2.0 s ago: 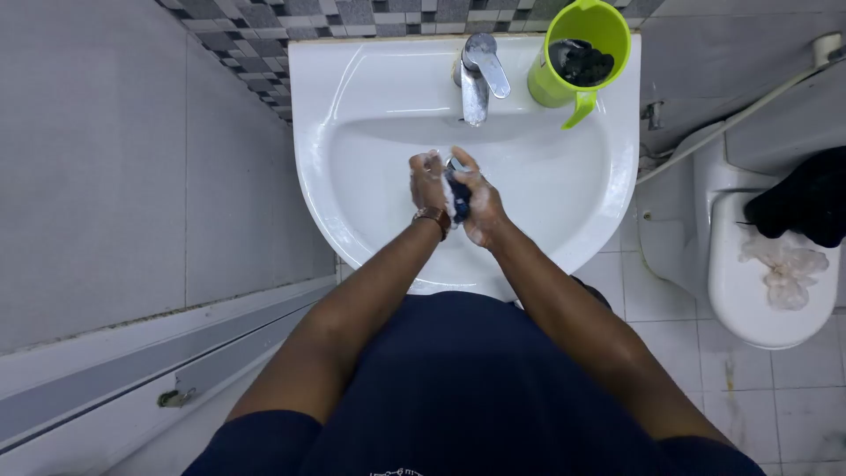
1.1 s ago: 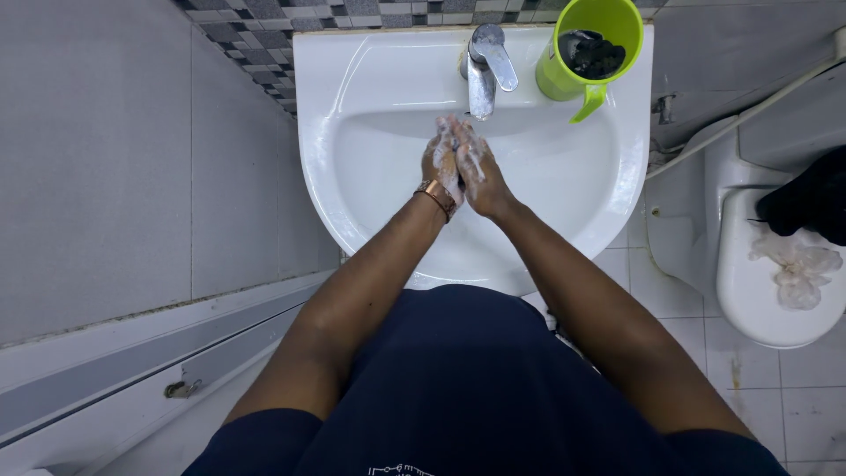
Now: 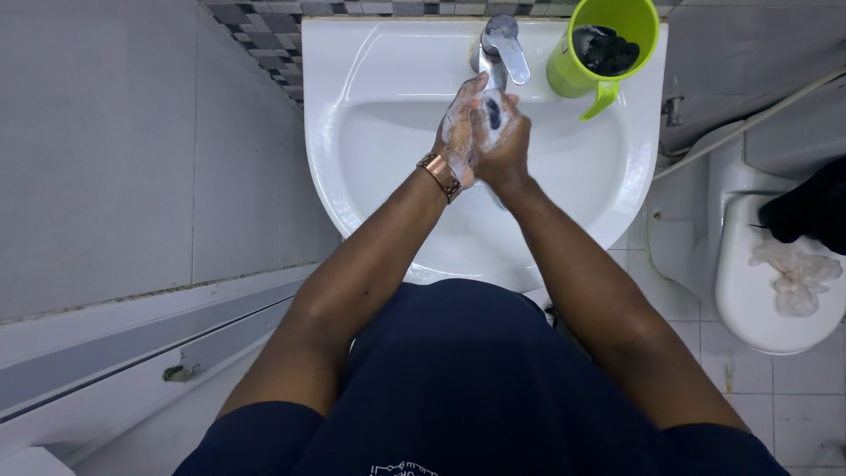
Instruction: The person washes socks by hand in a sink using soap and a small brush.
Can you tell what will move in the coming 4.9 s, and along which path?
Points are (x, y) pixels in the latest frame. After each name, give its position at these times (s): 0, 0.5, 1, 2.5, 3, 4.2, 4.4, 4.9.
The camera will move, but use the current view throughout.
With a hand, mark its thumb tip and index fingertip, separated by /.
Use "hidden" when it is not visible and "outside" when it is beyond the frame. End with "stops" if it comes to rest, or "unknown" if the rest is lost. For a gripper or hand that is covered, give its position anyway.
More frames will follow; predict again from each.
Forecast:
navy sock with blue stripes: (492, 115) (489, 118) (472, 152) (460, 179) (464, 178) (452, 189) (453, 190) (464, 175)
left hand: (479, 77)/(509, 100) (457, 106)/(476, 93) (450, 118)/(478, 127) (448, 156)/(450, 151) (440, 173)/(441, 158) (405, 154)/(427, 169) (435, 177)/(413, 165) (405, 192)/(407, 168)
right hand: (469, 104)/(468, 108) (477, 109)/(479, 100) (465, 159)/(465, 123) (474, 180)/(474, 181) (505, 165)/(497, 168) (477, 179)/(481, 163) (487, 189)/(489, 166) (544, 157)/(521, 150)

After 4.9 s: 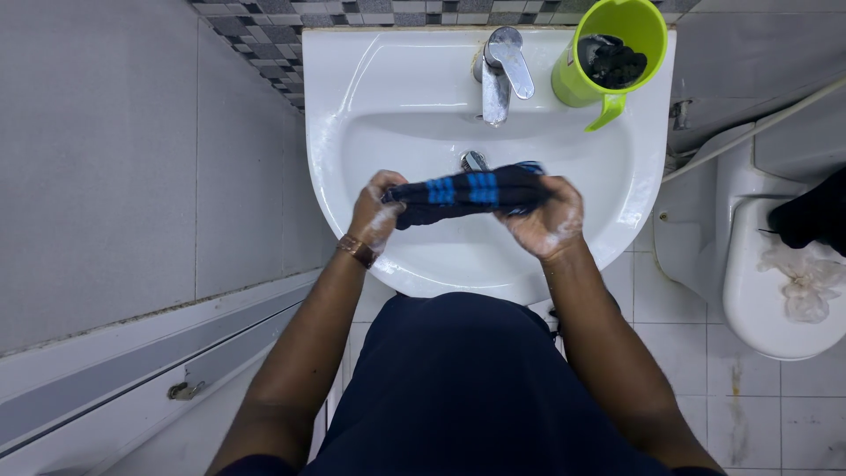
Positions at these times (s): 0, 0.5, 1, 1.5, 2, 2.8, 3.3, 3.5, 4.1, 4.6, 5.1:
navy sock with blue stripes: (464, 193) (455, 191) (445, 202) (457, 200) (448, 201) (419, 46) stops
dark grey-green sock: (615, 63) (615, 63) (615, 63) (615, 63) (615, 63) (615, 63) (615, 63) (600, 55) (663, 13) (531, 179) (449, 199)
left hand: (404, 208)/(406, 184) (386, 189)/(385, 177) (333, 158)/(336, 187) (403, 194)/(414, 175) (450, 185)/(446, 182) (439, 96)/(428, 51) (429, 195)/(426, 181) (439, 231)/(442, 222) (432, 210)/(432, 201) (481, 209)/(485, 196) (449, 216)/(430, 210)
right hand: (547, 176)/(522, 168) (531, 175)/(518, 179) (548, 177)/(528, 186) (502, 216)/(505, 187) (485, 216)/(487, 199) (537, 221)/(534, 215) (643, 32)/(631, 21) (625, 78)/(614, 57) outside (555, 160)/(561, 145) (464, 237)/(470, 236)

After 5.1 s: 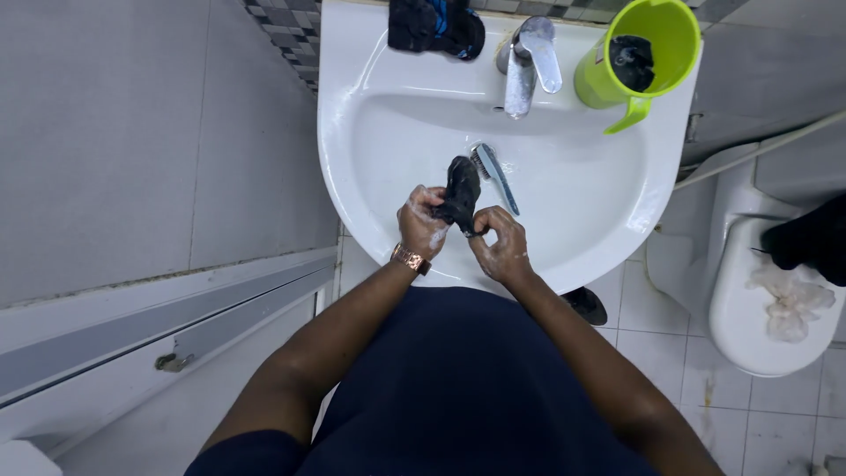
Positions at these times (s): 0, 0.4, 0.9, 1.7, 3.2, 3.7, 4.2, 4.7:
dark grey-green sock: (461, 193) (459, 192) (468, 207) (463, 210) (482, 204) (481, 208) (461, 196) (464, 190)
left hand: (458, 211)/(439, 203) (446, 195)/(436, 173) (446, 184)/(456, 183) (452, 199)/(444, 184) (465, 180)/(467, 185) (467, 218)/(471, 205) (399, 156)/(404, 149) (378, 142)/(384, 148)
right hand: (474, 233)/(480, 233) (473, 209)/(488, 193) (486, 201)/(486, 177) (485, 201)/(489, 190) (508, 195)/(477, 183) (503, 191)/(471, 188) (518, 193)/(503, 193) (541, 198)/(513, 194)

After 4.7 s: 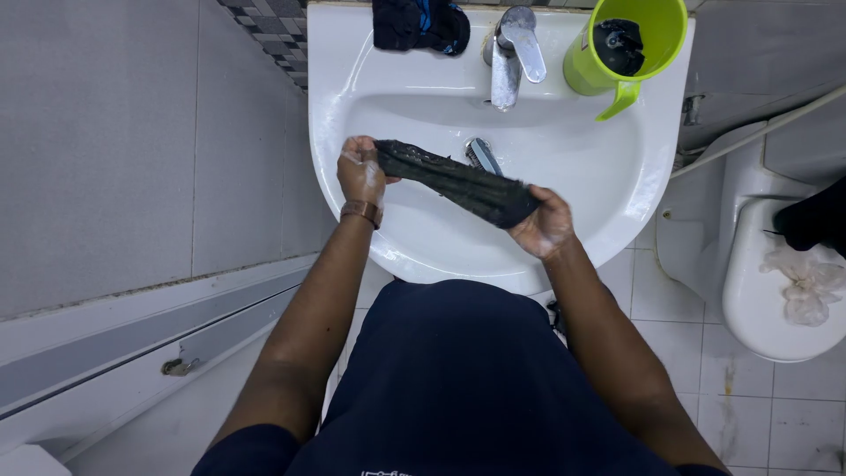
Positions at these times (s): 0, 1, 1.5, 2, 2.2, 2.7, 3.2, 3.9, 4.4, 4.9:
dark grey-green sock: (457, 182) (458, 193) (467, 209) (468, 186) (466, 214) (460, 202) (477, 205) (479, 194) (483, 198) (464, 209)
left hand: (372, 141)/(378, 146) (373, 157)/(381, 157) (422, 183)/(406, 187) (394, 168)/(396, 157) (408, 166)/(412, 162) (391, 138)/(403, 159) (402, 150)/(405, 158) (483, 208)/(472, 189) (462, 211)/(460, 211) (417, 231)/(428, 222)
right hand: (535, 187)/(507, 184) (536, 193)/(537, 192) (542, 189)/(535, 179) (540, 191)/(536, 175) (538, 212)/(526, 197) (519, 222)/(513, 221) (573, 191)/(564, 177) (480, 202)/(480, 172) (472, 225)/(485, 228) (510, 196)/(515, 176)

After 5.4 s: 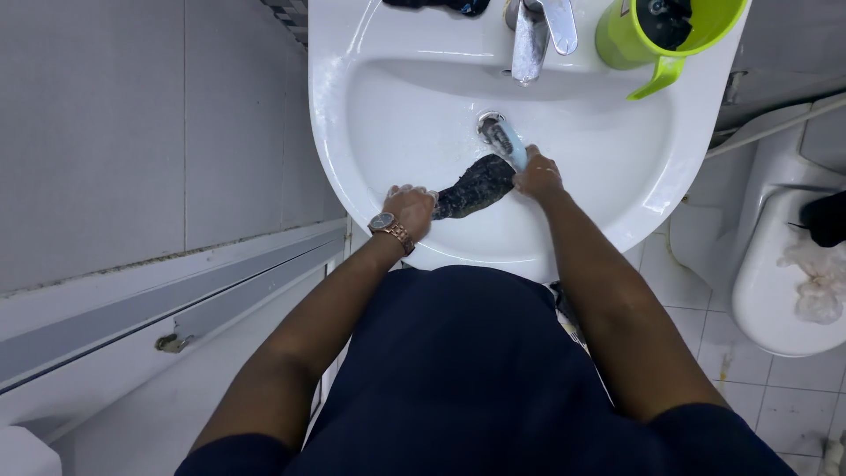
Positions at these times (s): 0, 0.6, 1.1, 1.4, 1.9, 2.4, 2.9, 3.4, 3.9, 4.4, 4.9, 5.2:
dark grey-green sock: (475, 186) (465, 181) (449, 200) (455, 175) (442, 180) (442, 180) (444, 179) (455, 172) (454, 172) (450, 178) (447, 175) (449, 182)
small blue scrub brush: (510, 143) (497, 158) (461, 162) (493, 138) (454, 176) (450, 164) (439, 169) (422, 191) (435, 190) (471, 172) (459, 128) (443, 144)
left hand: (424, 207)/(429, 204) (422, 194)/(434, 193) (432, 227)/(437, 206) (415, 208)/(429, 208) (444, 231)/(429, 206) (445, 230)/(431, 206) (450, 231)/(438, 209) (447, 232)/(438, 207) (446, 231)/(439, 212) (445, 229)/(434, 212) (433, 217)/(424, 212) (433, 202)/(422, 194)
right hand: (519, 178)/(527, 152) (501, 183)/(506, 172) (468, 188)/(478, 173) (494, 163)/(506, 150) (462, 188)/(479, 182) (467, 171)/(471, 147) (466, 177)/(462, 155) (452, 201)/(443, 182) (460, 203)/(453, 180) (492, 180)/(487, 161) (482, 144)/(480, 131) (470, 162)/(470, 145)

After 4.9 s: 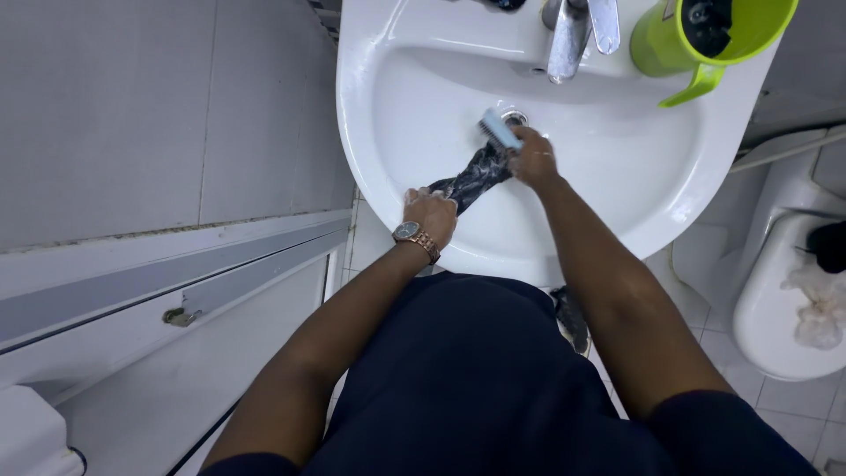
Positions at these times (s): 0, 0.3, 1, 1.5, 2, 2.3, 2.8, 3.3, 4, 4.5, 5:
dark grey-green sock: (475, 178) (476, 186) (471, 175) (484, 179) (492, 179) (489, 176) (494, 174) (494, 173) (492, 177) (495, 169) (496, 170)
small blue scrub brush: (501, 132) (485, 148) (513, 169) (479, 182) (482, 190) (501, 184) (482, 186) (469, 192) (492, 166) (472, 165) (458, 184)
left hand: (458, 221)/(447, 214) (459, 205)/(448, 196) (429, 207)/(427, 208) (447, 203)/(441, 205) (448, 202)/(456, 186) stops
right hand: (512, 150)/(511, 136) (498, 167)/(501, 149) (526, 183)/(527, 165) (476, 184)/(483, 154) (488, 199)/(486, 172) (504, 193)/(507, 167) (486, 199)/(488, 172) (484, 203)/(482, 176) (496, 179)/(502, 153) (483, 175)/(485, 145) (466, 204)/(463, 175)

